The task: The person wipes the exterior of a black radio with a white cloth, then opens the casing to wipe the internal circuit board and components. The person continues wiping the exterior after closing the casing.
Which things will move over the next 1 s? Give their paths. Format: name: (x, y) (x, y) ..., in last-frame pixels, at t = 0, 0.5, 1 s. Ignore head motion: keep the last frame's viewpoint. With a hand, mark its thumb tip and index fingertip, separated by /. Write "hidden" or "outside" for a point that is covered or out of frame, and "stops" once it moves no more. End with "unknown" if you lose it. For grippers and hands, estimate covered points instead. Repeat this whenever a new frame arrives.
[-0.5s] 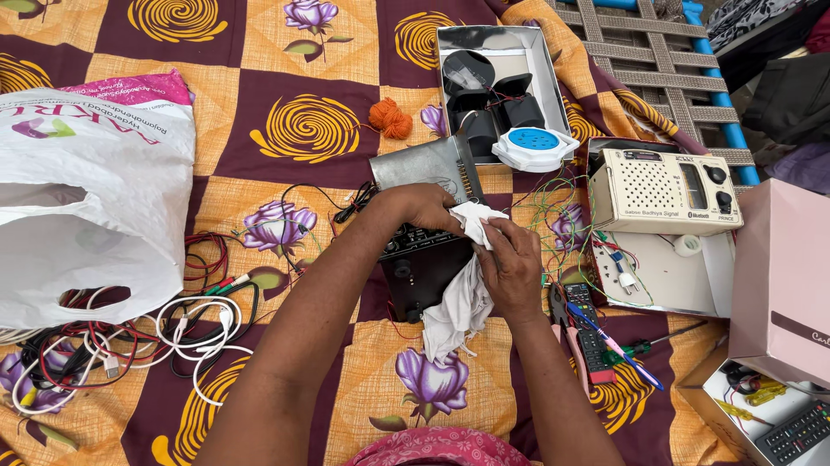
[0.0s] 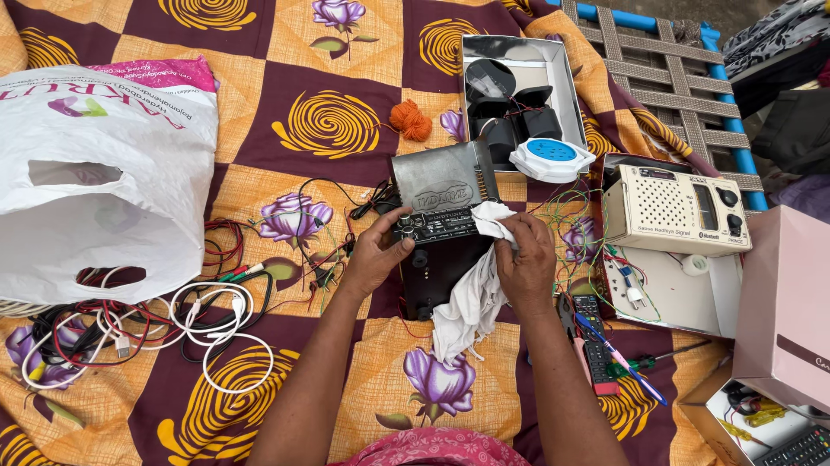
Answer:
white cloth: (475, 291) (438, 289) (419, 282)
left hand: (412, 240)/(412, 212) (398, 211)/(407, 200) (408, 219)/(414, 209)
right hand: (501, 237)/(501, 218) (438, 283)/(438, 254) (418, 266)/(407, 250)

